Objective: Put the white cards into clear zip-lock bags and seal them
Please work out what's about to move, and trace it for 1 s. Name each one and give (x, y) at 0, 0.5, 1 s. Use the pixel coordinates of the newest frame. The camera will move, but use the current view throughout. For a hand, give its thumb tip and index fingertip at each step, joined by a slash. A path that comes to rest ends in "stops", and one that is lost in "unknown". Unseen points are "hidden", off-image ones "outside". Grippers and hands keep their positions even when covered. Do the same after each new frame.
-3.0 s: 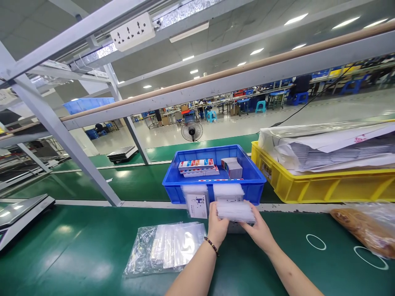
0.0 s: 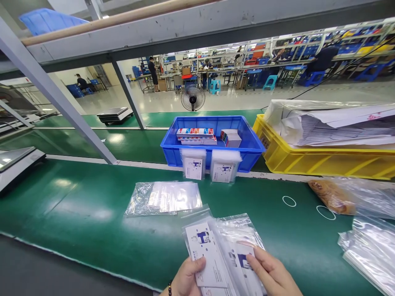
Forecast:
right hand: (246, 254)/(242, 262) (243, 258)/(234, 261) (247, 250)/(241, 242)

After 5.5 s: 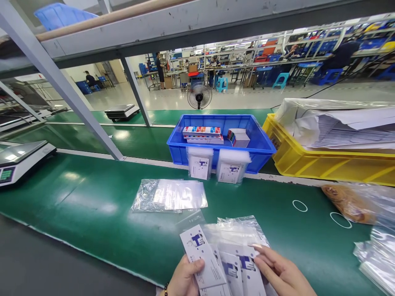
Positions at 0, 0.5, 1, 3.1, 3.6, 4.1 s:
bunch of bagged white cards: (223, 260) (222, 259) (221, 259) (231, 247) (246, 234) (243, 217)
left hand: (204, 260)/(207, 250) (201, 258)/(205, 250) (202, 260)/(205, 248) (205, 250)/(199, 222) (234, 242)/(214, 206) (230, 213)/(228, 197)

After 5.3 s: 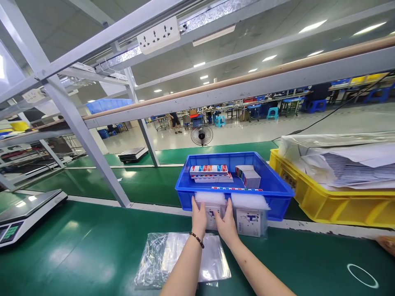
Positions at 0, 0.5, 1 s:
left hand: (202, 200)/(193, 195) (243, 232)/(230, 215) (250, 226)/(230, 204)
right hand: (216, 209)/(227, 196) (262, 229)/(269, 217) (252, 223)/(250, 209)

